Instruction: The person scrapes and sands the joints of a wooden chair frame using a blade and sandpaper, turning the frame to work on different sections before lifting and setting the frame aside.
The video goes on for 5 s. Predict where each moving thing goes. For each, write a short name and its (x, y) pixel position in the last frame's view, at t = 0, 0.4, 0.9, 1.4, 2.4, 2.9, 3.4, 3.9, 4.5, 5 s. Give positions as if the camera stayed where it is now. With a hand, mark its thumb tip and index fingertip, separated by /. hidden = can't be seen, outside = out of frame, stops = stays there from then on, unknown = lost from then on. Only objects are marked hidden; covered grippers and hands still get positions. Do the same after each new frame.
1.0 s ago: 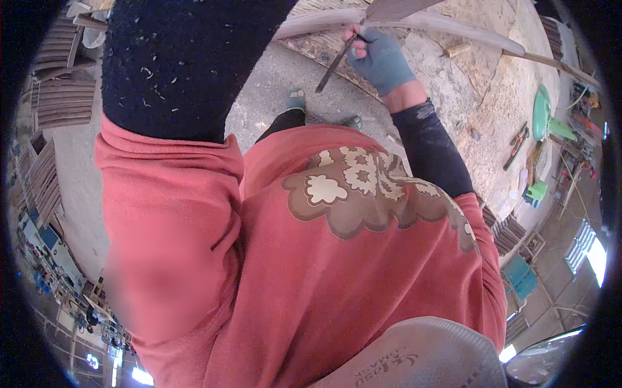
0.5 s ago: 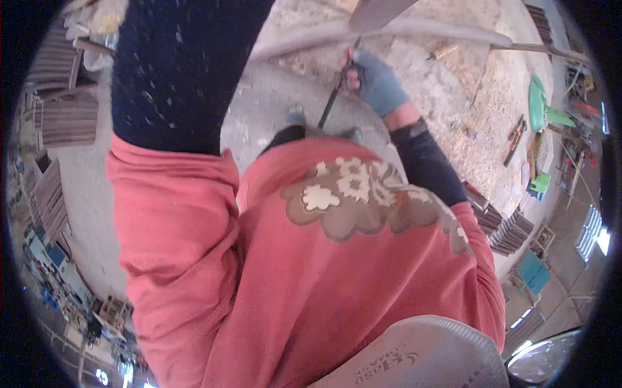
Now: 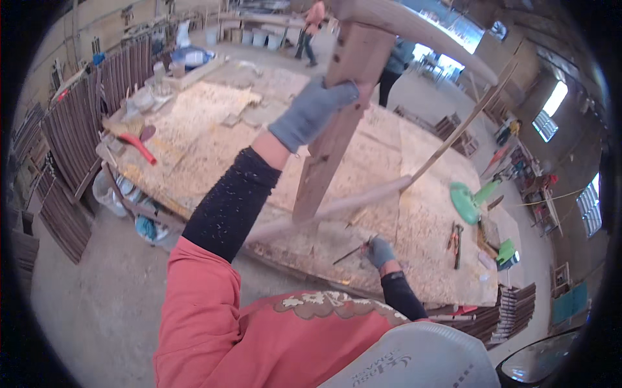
wooden chair side frame: (335, 126) (422, 133) (426, 135) (405, 149) (489, 176) (504, 275) (486, 339) (439, 336) (431, 342) (424, 334)
left hand: (355, 88)/(362, 85) (497, 66)/(476, 67) (511, 79)/(497, 77) (523, 130)/(493, 98) (362, 190)/(343, 145) (516, 188)/(515, 166) (500, 265)/(508, 250) (422, 315)/(421, 298) (432, 337)/(430, 328) (446, 329)/(446, 316)
right hand: (364, 241)/(362, 239) (399, 245)/(396, 240) (433, 231)/(431, 218) (418, 187)/(440, 144) (548, 198)/(569, 189) unknown

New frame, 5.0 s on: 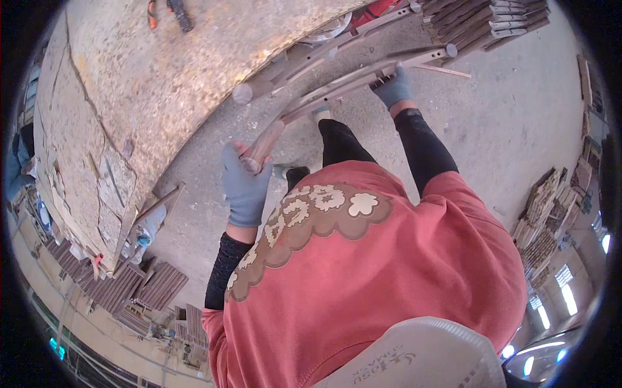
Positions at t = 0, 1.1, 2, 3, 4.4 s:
wooden chair side frame: (340, 87) (332, 69) (335, 64) (347, 53) hidden
left hand: (267, 158)/(241, 144) (276, 112)/(234, 96) (267, 114)/(230, 100) (211, 175)/(206, 178) unknown
right hand: (399, 62)/(386, 66) (384, 37)/(370, 40) (377, 37)/(364, 40) (367, 50)/(366, 58) (223, 178)/(226, 166)

